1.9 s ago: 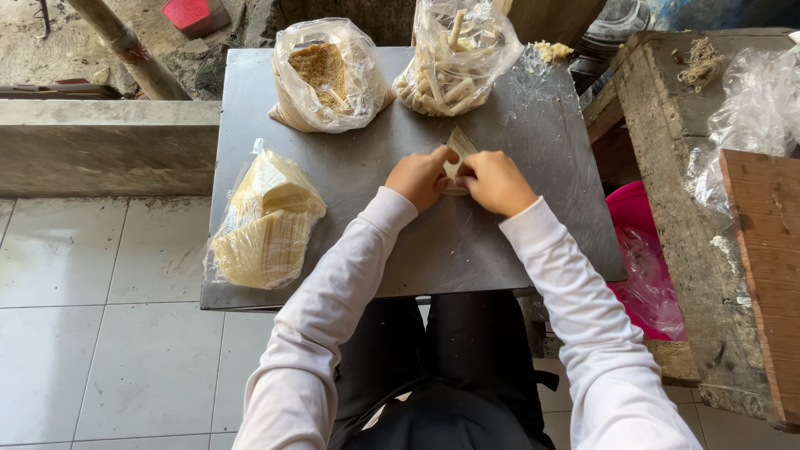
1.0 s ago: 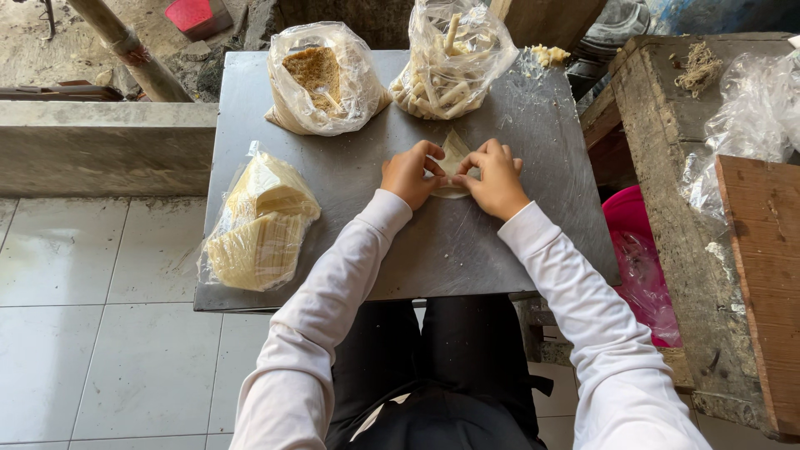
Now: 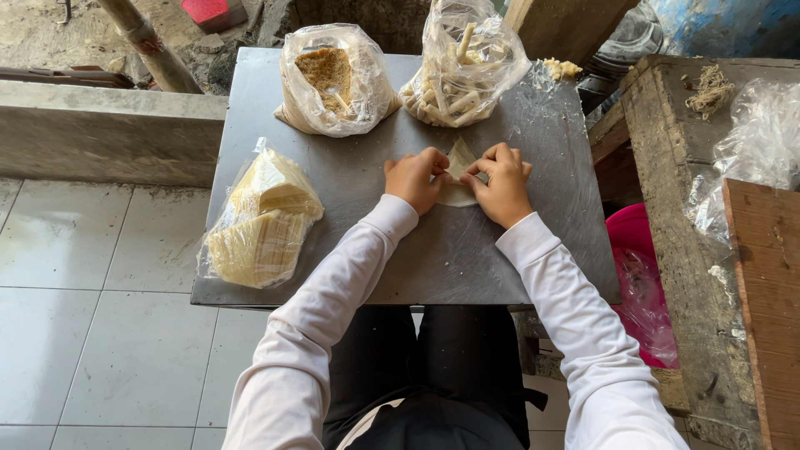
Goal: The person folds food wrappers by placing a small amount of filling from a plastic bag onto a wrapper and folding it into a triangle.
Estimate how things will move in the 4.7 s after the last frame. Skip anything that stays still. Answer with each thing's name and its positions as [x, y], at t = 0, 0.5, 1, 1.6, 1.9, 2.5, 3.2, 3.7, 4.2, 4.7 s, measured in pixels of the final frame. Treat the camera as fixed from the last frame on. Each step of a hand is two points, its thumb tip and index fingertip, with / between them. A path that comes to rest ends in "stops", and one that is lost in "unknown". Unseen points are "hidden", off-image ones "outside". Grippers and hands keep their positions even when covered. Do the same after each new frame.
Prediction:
thin pastry wrapper: [459, 169] [455, 169] [455, 171] [448, 173] [458, 144] hidden hidden hidden hidden hidden
thin pastry wrapper: [456, 198] [456, 198] [456, 198] [456, 198] [456, 198] hidden hidden hidden [433, 216] [430, 215]
clear plastic spoon: hidden hidden hidden hidden hidden [324, 113] [322, 89] [337, 88] [344, 97] [350, 86]
left hand: [448, 176]/[445, 164] [441, 173]/[444, 163] [441, 181]/[444, 164] [425, 155]/[423, 136] [448, 187]/[429, 164] [450, 191]/[448, 178] [449, 192]/[446, 184] [450, 192]/[443, 184] [445, 196]/[436, 177] [447, 199]/[433, 165]
right hand: [461, 180]/[468, 174] [458, 181]/[462, 176] [456, 186]/[460, 177] [454, 161]/[455, 159] [467, 146]/[468, 144] [342, 133]/[336, 108] [350, 93]/[352, 90] [366, 84]/[364, 83] [363, 89]/[361, 88] [370, 85]/[368, 82]

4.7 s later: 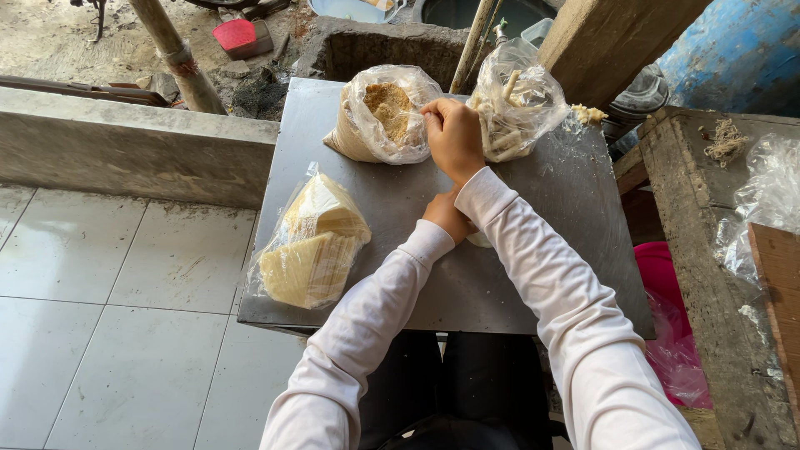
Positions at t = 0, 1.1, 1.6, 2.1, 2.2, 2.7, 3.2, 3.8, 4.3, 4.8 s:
clear plastic spoon: [412, 112] [448, 126] [509, 230] [511, 229] [511, 231] [508, 173] [402, 138] stops
left hand: [485, 223]/[472, 190] [470, 228]/[464, 191] [465, 227]/[464, 192] [467, 227]/[463, 192] [466, 226]/[463, 192] [458, 215]/[464, 193] [463, 233]/[464, 193] [479, 230]/[463, 187] stops
right hand: [427, 112]/[424, 110] [486, 137]/[477, 135] [541, 232]/[531, 229] [546, 230]/[536, 223] [552, 234]/[538, 226] [544, 187]/[546, 183] [466, 135]/[469, 124] [510, 240]/[518, 239] [493, 235]/[500, 229] [487, 236]/[482, 227]

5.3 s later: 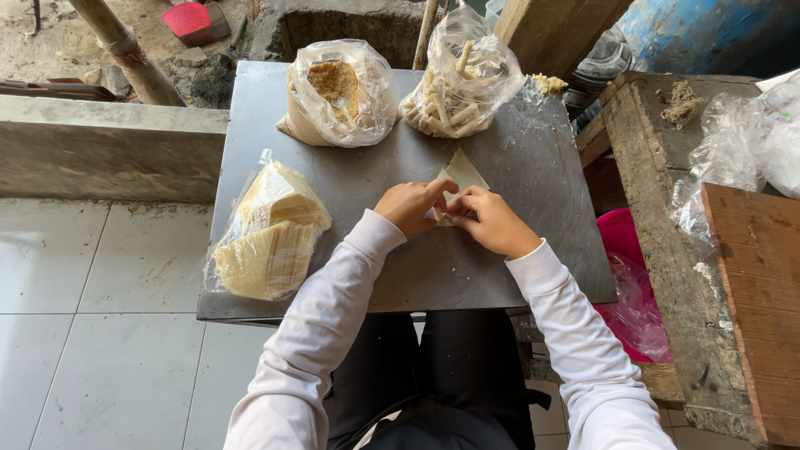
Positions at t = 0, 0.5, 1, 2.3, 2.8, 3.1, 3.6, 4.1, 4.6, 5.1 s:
thin pastry wrapper: [446, 206] [450, 203] [447, 199] [449, 201] [447, 204] [450, 210] [440, 201] [467, 158] hidden hidden
left hand: [435, 221]/[454, 189] [445, 220]/[448, 190] [437, 202]/[441, 179] [440, 206]/[439, 184] [440, 203]/[433, 181] [440, 215]/[441, 193] [433, 188]/[416, 155] [444, 167]/[434, 154] [444, 182]/[438, 161] [449, 176]/[443, 175]
right hand: [454, 221]/[450, 211] [455, 210]/[452, 207] [454, 203]/[456, 198] [449, 209]/[455, 202] [450, 208]/[456, 203] [449, 216]/[453, 207] [440, 184]/[452, 178] [484, 157]/[477, 156] [470, 28]/[482, 27] [350, 135]/[338, 120]

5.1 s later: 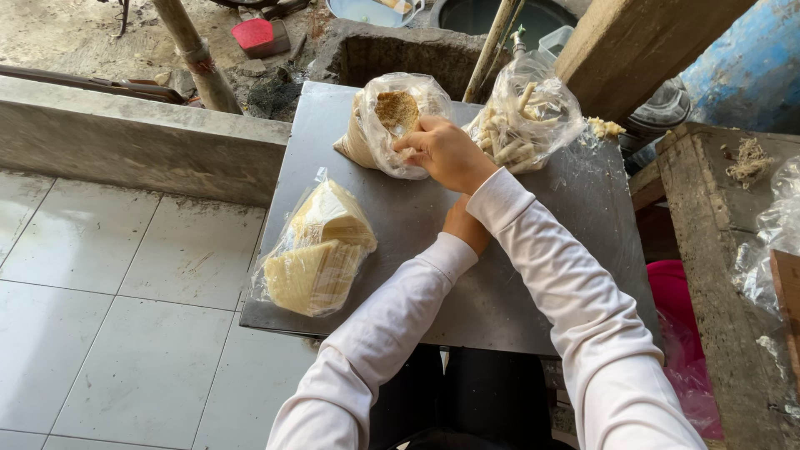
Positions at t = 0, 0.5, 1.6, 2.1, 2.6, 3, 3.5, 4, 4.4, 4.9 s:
clear plastic spoon: [395, 141] [394, 109] [449, 119] [540, 189] [532, 217] [532, 217] [533, 218] [535, 188] hidden hidden
left hand: [497, 210]/[490, 208] [494, 212]/[488, 201] [488, 212]/[486, 186] [488, 213]/[486, 185] [491, 215]/[488, 187] [493, 213]/[488, 186] [484, 207]/[488, 187] [481, 210]/[485, 185] [495, 217]/[484, 189] [504, 218]/[500, 187]
right hand: [408, 163]/[398, 147] [411, 106]/[409, 98] [475, 127]/[473, 119] [580, 203]/[577, 196] [566, 225]/[564, 211] [568, 219]/[565, 210] [568, 217]/[565, 207] [579, 200]/[576, 189] [463, 110]/[470, 96] [535, 228]/[545, 226]

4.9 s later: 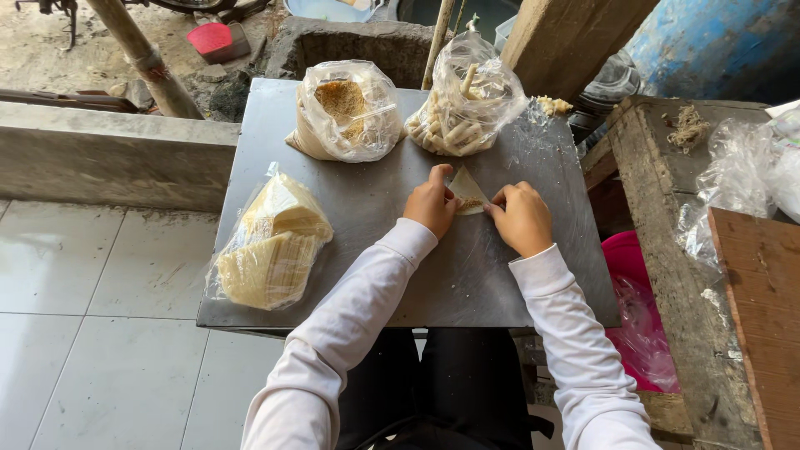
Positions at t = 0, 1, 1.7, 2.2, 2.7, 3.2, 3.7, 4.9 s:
thin pastry wrapper: [468, 194] [462, 189] [461, 182] [459, 184] [461, 189] [455, 181] [457, 177] [458, 166]
left hand: [455, 198]/[448, 168] [458, 199]/[457, 171] [466, 201]/[462, 176] [463, 195]/[450, 174] [462, 198]/[464, 181] [453, 185]/[450, 174] [452, 178]/[447, 164] [450, 167]/[447, 157]
right hand: [487, 206]/[497, 203] [473, 206]/[467, 198] [466, 195]/[470, 193] [463, 198]/[475, 187] [467, 202]/[475, 195] [462, 191]/[469, 185] [465, 184]/[474, 180] [475, 160]/[475, 158]

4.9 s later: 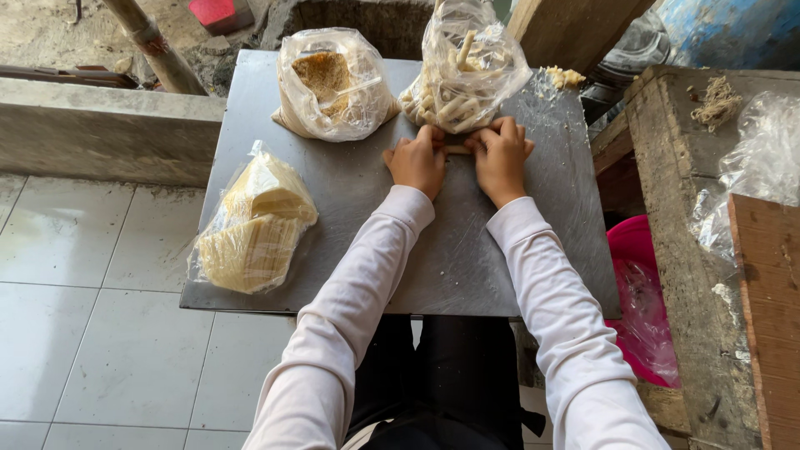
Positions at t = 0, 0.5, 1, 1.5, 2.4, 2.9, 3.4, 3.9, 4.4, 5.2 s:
plastic bag of pastry wrappers: [255, 224] [255, 224] [255, 224] [255, 224] [270, 224] [277, 192] [275, 245] [274, 249] [284, 235] [279, 237]
left hand: [443, 150]/[440, 139] [444, 144]/[441, 140] [445, 146]/[446, 139] [445, 155]/[442, 137] [266, 290]/[206, 259] [220, 225]/[201, 202] [342, 370]/[267, 312] [338, 329]/[317, 304] [268, 313]/[240, 294] [227, 324]/[236, 314]
right hand: [469, 143]/[469, 141] [482, 155]/[467, 138] [476, 154]/[460, 138] [465, 151]/[462, 142] [319, 265]/[311, 256] [277, 223]/[275, 218] [384, 307]/[378, 292] [389, 319]/[373, 315] [323, 303]/[321, 291] [262, 279]/[241, 284]

